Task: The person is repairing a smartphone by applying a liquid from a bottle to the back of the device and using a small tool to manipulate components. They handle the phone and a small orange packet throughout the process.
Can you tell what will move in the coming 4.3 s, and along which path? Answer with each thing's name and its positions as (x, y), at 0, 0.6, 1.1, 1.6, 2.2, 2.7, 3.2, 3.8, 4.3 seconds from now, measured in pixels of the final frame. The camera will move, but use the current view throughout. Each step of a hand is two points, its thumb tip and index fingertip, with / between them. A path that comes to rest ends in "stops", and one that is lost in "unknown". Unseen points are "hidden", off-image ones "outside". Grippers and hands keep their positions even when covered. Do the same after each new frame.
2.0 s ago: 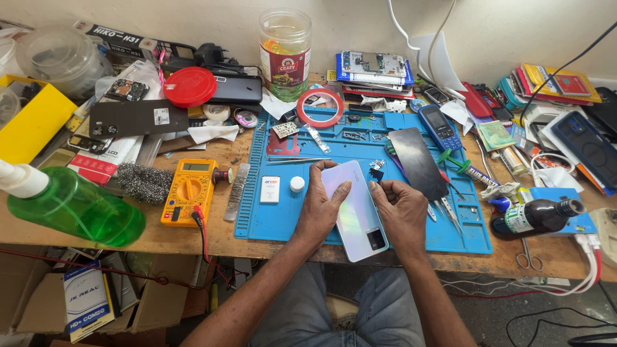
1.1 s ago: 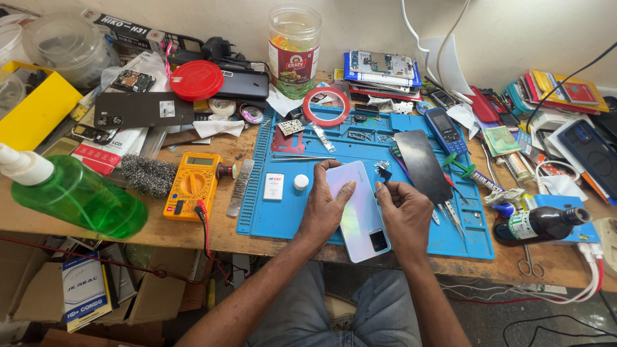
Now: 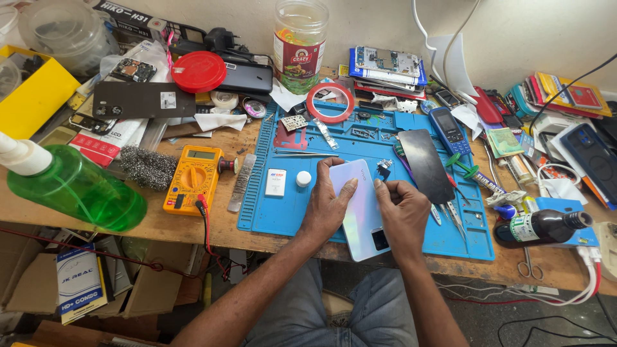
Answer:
iridescent smartphone: (361, 210) (360, 211) (362, 211) (362, 216) (359, 219) (357, 225) (354, 225) (355, 226) (349, 222)
small black pry tool: (383, 173) (377, 166) (380, 158) (382, 158) (379, 162) (374, 166) stops
left hand: (354, 180)/(342, 166) (353, 180)/(343, 164) (354, 180)/(344, 166) (366, 188)/(350, 168) (363, 189)/(351, 172) (368, 197)/(355, 176) (367, 195)/(355, 176) (368, 198)/(355, 179) (362, 191)/(352, 175)
right hand: (377, 181)/(376, 189) (372, 176)/(373, 184) (373, 168)/(370, 177) (377, 169)/(377, 171) (383, 174)/(382, 176) (375, 178)/(376, 180) (376, 175)/(377, 176) (370, 176)/(374, 178) (371, 172)/(370, 175)

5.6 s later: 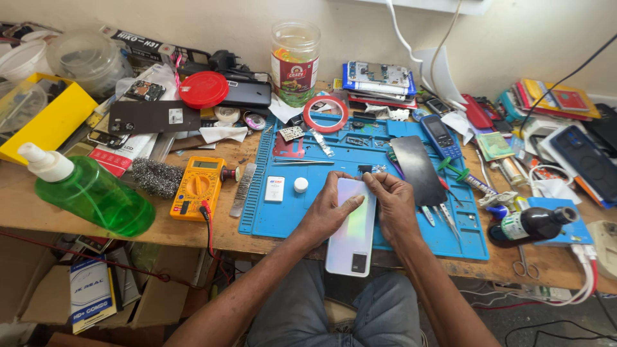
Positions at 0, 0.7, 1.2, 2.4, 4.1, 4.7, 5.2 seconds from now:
iridescent smartphone: (352, 227) (334, 211) (339, 207) (348, 207) (336, 208) (337, 208) (339, 214)
small black pry tool: (365, 170) (393, 212) stops
dark bottle with label: (530, 225) (526, 223) (483, 218) (433, 210) (528, 226) (524, 222) (524, 222)
left hand: (362, 196)/(350, 181) (364, 215)/(362, 185) (356, 229)/(365, 190) (366, 232)/(370, 198) unknown
right hand: (367, 175)/(363, 177) (496, 219)/(566, 215) (457, 230)/(489, 195) (432, 223)/(411, 197) (502, 226)/(540, 216) (390, 214)/(395, 228) (386, 219)/(387, 232)

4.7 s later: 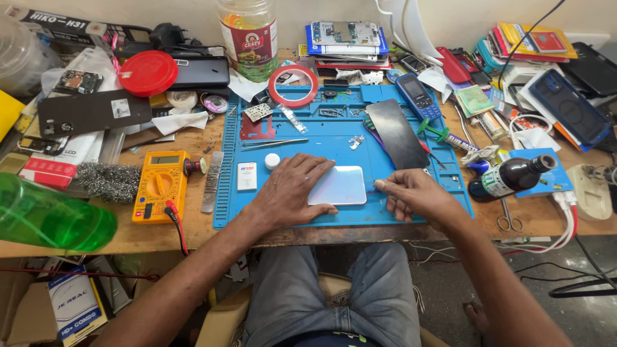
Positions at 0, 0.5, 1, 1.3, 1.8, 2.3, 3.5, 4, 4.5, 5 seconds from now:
small black pry tool: (373, 186) (375, 188) (375, 183) (374, 179) (373, 174) (373, 167) (366, 157) (368, 155) (365, 156) hidden
right hand: (375, 185)/(382, 197) (371, 190)/(373, 204) (371, 186)/(371, 199) (368, 182)/(369, 195) (367, 177)/(367, 190) (365, 172)/(367, 185) (359, 162)/(362, 174) (360, 159)/(359, 170) (359, 159)/(357, 166) (369, 148)/(373, 154)

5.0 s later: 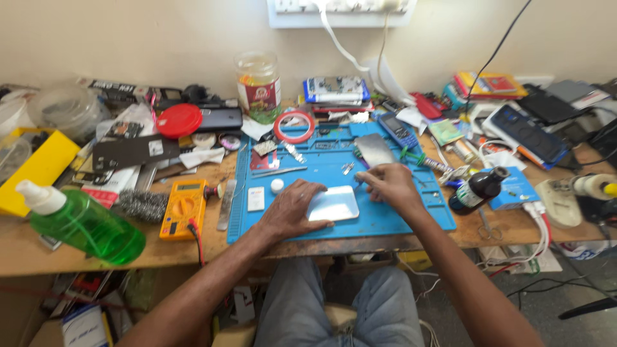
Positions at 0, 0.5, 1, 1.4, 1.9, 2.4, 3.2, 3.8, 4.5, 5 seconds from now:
iridescent smartphone: (320, 205) (305, 166) (238, 196) (251, 194) (236, 219) (249, 203) (255, 194) (259, 199) (306, 186) (317, 214)
dark blue phone case: (528, 133) (528, 133) (528, 133) (528, 133) (528, 133) (497, 115) (529, 117) (502, 114) stops
left hand: (330, 226)/(323, 192) (297, 180)/(298, 161) (214, 192)/(242, 174) (246, 191)/(268, 181) (229, 216)/(250, 206) (243, 196)/(261, 187) (247, 182)/(268, 174) (251, 183)/(271, 180) (311, 211)/(307, 176) (312, 240)/(312, 196)
right hand: (362, 174)/(367, 180) (387, 173)/(392, 163) (476, 74)/(478, 69) (520, 101)/(507, 92) (547, 49)/(544, 39) (498, 135)/(497, 135) (497, 135)/(489, 116) (494, 121)/(500, 126) (320, 250)/(314, 231) (399, 259)/(400, 241)

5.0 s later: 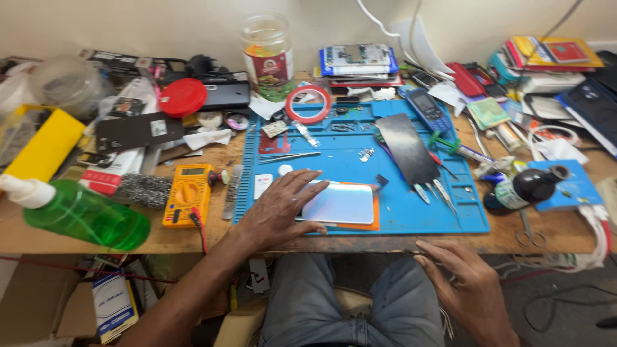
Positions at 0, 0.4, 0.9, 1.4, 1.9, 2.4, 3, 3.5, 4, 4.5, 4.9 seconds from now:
dark bottle with label: (523, 189) (523, 189) (523, 189) (523, 189) (523, 189) (523, 189) (523, 189) (523, 189) (523, 184) (424, 178) (414, 176)
left hand: (323, 231)/(325, 184) (314, 231)/(311, 184) (330, 234)/(327, 187) (335, 237)/(334, 189) (334, 236)/(334, 190) (335, 234)/(334, 189) (337, 239)/(335, 191) (336, 233)/(335, 186) (336, 229)/(339, 186) (339, 227)/(339, 187) (343, 225)/(342, 189)
right hand: (418, 259)/(420, 239) (363, 188)/(342, 181) (387, 188)/(390, 194) (377, 189)/(378, 199) (376, 188)/(378, 200) (380, 184)/(379, 194) (378, 192)/(380, 201) (403, 181)/(407, 171) (497, 187)/(556, 171) (431, 198)/(431, 159) (430, 194)/(413, 163)

